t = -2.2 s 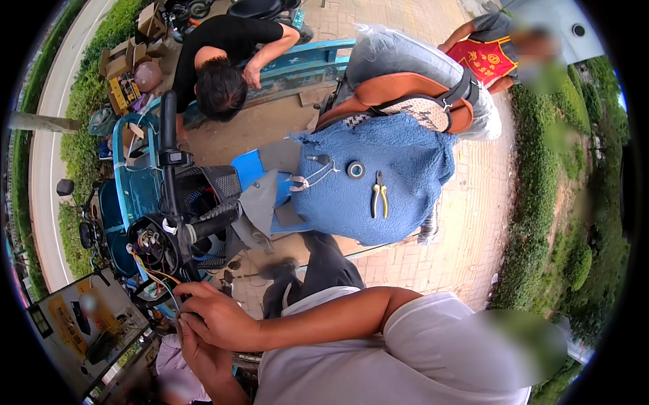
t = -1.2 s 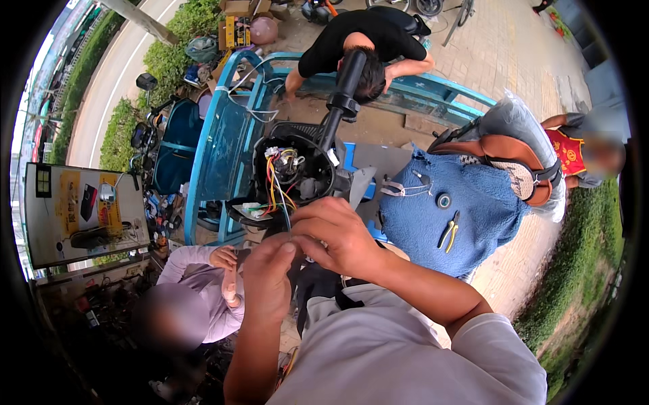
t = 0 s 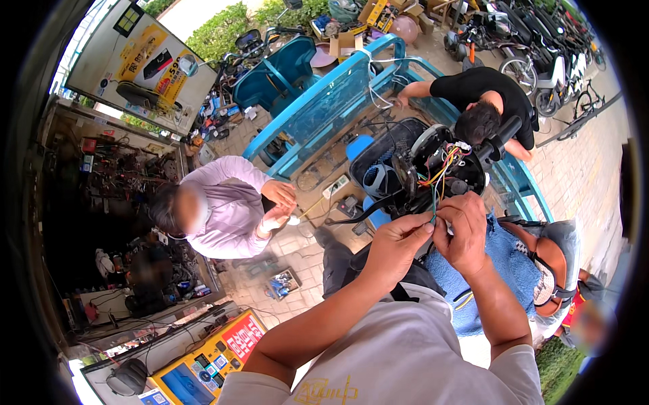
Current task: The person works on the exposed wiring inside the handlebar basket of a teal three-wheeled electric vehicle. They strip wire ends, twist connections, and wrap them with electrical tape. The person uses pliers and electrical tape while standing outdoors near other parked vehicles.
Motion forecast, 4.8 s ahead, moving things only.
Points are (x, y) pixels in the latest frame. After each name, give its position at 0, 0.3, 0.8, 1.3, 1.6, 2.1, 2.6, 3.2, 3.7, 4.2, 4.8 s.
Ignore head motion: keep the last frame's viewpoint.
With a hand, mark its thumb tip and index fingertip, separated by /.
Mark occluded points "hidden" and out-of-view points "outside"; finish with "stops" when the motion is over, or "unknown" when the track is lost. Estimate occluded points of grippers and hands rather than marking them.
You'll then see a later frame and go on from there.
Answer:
bundle of colored wires: (436, 192) (445, 189) (444, 189) (443, 191) (443, 192) (433, 196) (434, 196) (431, 196) (431, 196) (424, 194) (413, 186)
left hand: (431, 227)/(434, 215) (428, 223)/(437, 211) (434, 224)/(434, 214) (436, 225)/(440, 217) (428, 227)/(435, 213) (420, 230)/(426, 216) (420, 228)/(428, 212) (418, 230)/(425, 214) (418, 228)/(426, 213) (421, 227)/(419, 218) (395, 219)/(401, 215)
right hand: (439, 218)/(443, 213) (445, 218)/(445, 226) (447, 224)/(449, 213) (446, 216)/(450, 214) (440, 220)/(441, 229) (432, 230)/(438, 219) (436, 223)/(432, 227) (432, 219)/(429, 222) (432, 227)/(440, 217) (438, 217)/(426, 222) (415, 207)/(410, 214)

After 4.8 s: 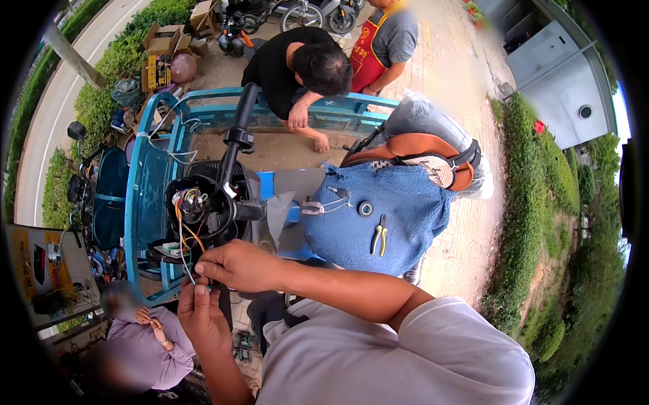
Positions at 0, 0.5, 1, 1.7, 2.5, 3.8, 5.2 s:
black electrical tape roll: (365, 208) (365, 208) (367, 207) (267, 286) (276, 284) (260, 291) (230, 268)
bundle of colored wires: (188, 253) (182, 252) (193, 260) (212, 253) (217, 255) (213, 252) (209, 249)
black and silver ignition lock cylinder: hidden (235, 294) (237, 314) hidden hidden (245, 313) (240, 314)
left hand: (197, 289)/(200, 281) (200, 285)/(199, 282) (201, 293)/(206, 287) (271, 303)/(245, 279) (255, 297)/(246, 286) (240, 298)/(236, 293) (215, 283)/(215, 274)
right hand: (200, 269)/(211, 270) (338, 220)/(344, 216) (357, 216)/(363, 210) (295, 300)/(280, 292) (264, 250)/(262, 283) (270, 281)/(265, 281) (230, 277)/(231, 264)

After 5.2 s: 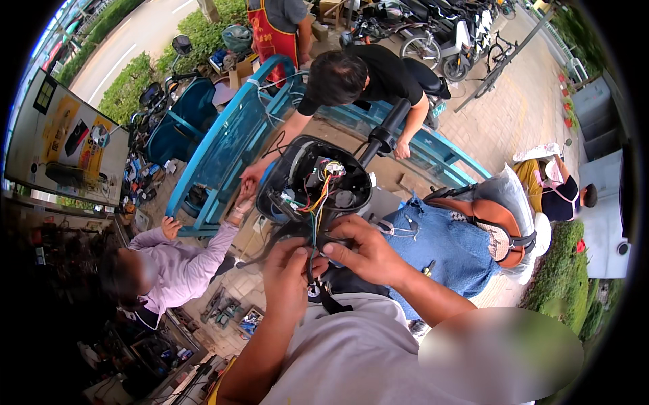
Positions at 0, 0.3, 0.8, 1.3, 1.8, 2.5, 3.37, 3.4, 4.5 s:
black electrical tape roll: (333, 243) (338, 243) (328, 248) (344, 249) (348, 254) (338, 243) (330, 248) (330, 248) (330, 255)
left hand: (305, 250)/(306, 242) (309, 251)/(313, 247) (305, 245)/(306, 243) (313, 263)/(310, 245) (324, 266)/(322, 258) (306, 261)/(306, 250) (312, 254)/(318, 251) (312, 254)/(318, 251) (316, 264)/(314, 247)
right hand: (329, 251)/(330, 240) (327, 256)/(329, 241) (321, 255)/(323, 245) (344, 264)/(342, 251) (344, 284)/(348, 260) (351, 245)/(344, 241) (341, 245)/(335, 244) (340, 244)/(334, 244) (336, 260)/(331, 248)

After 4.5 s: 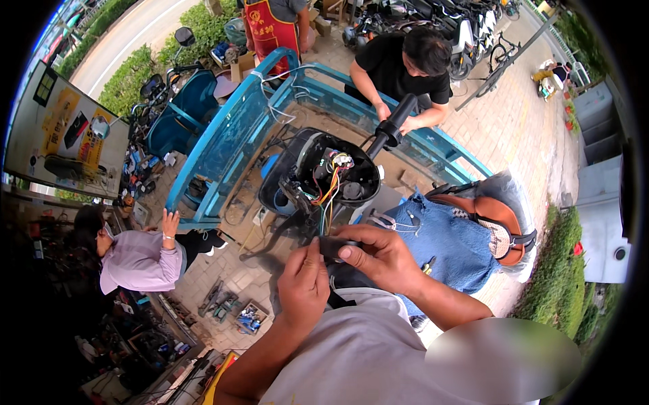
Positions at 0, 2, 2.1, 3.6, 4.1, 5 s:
black electrical tape roll: (336, 248) (347, 227) (348, 225) (357, 251) (349, 246) (336, 235)
bundle of colored wires: (326, 213) (324, 196) (324, 193) (330, 214) (326, 209) (324, 203)
left hand: (320, 257)/(319, 240) (317, 227)/(332, 228) (314, 225)/(329, 226) (340, 241)/(337, 230) (322, 225)/(337, 221) (315, 218)/(334, 222)
right hand: (342, 252)/(337, 241) (335, 232)/(341, 226) (336, 230)/(342, 223) (371, 260)/(361, 254) (366, 249)/(357, 249) (350, 244)/(342, 226)

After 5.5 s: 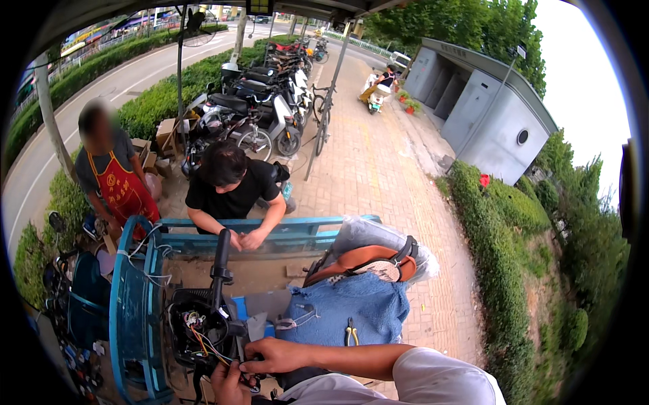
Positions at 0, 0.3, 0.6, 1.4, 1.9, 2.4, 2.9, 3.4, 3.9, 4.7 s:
black electrical tape roll: (244, 362) (250, 365) (237, 375) (222, 365) (250, 363) (248, 363) (245, 378) (331, 334) (326, 320) (326, 320)
bundle of colored wires: (213, 349) (210, 347) (210, 349) (209, 347) (217, 353) (213, 352) (206, 356) (204, 356) (193, 346) (192, 346)
black and silver ignition lock cylinder: hidden hidden hidden (251, 388) (254, 389) (263, 390) (260, 391) (257, 391) (263, 378) (243, 358)
black lock retaining ring: hidden hidden hidden hidden hidden hidden hidden hidden (273, 378) (266, 352)
left hand: (233, 362)/(237, 361) (242, 366)/(237, 357) (247, 374)/(242, 364) (208, 365)/(215, 360) (238, 364)/(239, 360) (239, 362)/(243, 361) (228, 364)/(231, 367) (229, 370)/(235, 367) (201, 362)/(211, 361) (252, 375)/(226, 347)
right hand: (246, 371)/(253, 365) (248, 375)/(253, 366) (248, 375)/(246, 374) (238, 368)/(235, 354) (257, 375)/(267, 365) (258, 383)/(249, 358) (263, 397)/(250, 376) (320, 339)/(333, 328) (267, 394)/(252, 375) (268, 357)/(263, 362)

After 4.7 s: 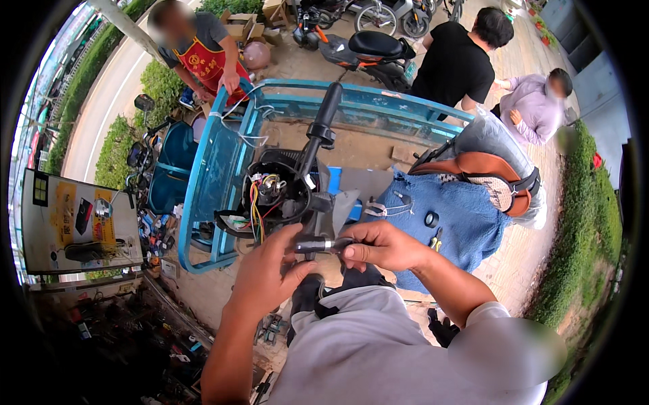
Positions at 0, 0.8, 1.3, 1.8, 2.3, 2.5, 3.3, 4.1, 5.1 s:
bundle of colored wires: (258, 219) (265, 183) (265, 170) (266, 172) (270, 171) (274, 171) (257, 210) stops
black and silver ignition lock cylinder: (314, 245) (248, 201) (292, 184) (299, 184) (301, 183) (302, 183) (307, 187) (289, 195) (314, 190)
black lock retaining ring: (345, 244) (373, 221) (364, 218) (336, 197) (336, 198) (332, 201) (315, 200) (306, 209) (321, 202)
left hand: (316, 269)/(299, 226) (260, 213)/(254, 194) (292, 197)/(292, 178) (289, 195)/(292, 182) (281, 200)/(294, 184) (285, 203)/(294, 186) (296, 203)/(319, 177) (274, 207)/(300, 179) (294, 195)/(313, 175)
right hand: (344, 252)/(335, 255) (363, 226)/(367, 235) (358, 220)/(357, 211) (326, 195)/(326, 186) (327, 198)/(326, 187) (324, 202)/(324, 194) (309, 202)/(320, 199) (293, 213)/(308, 207) (303, 201)/(327, 204)

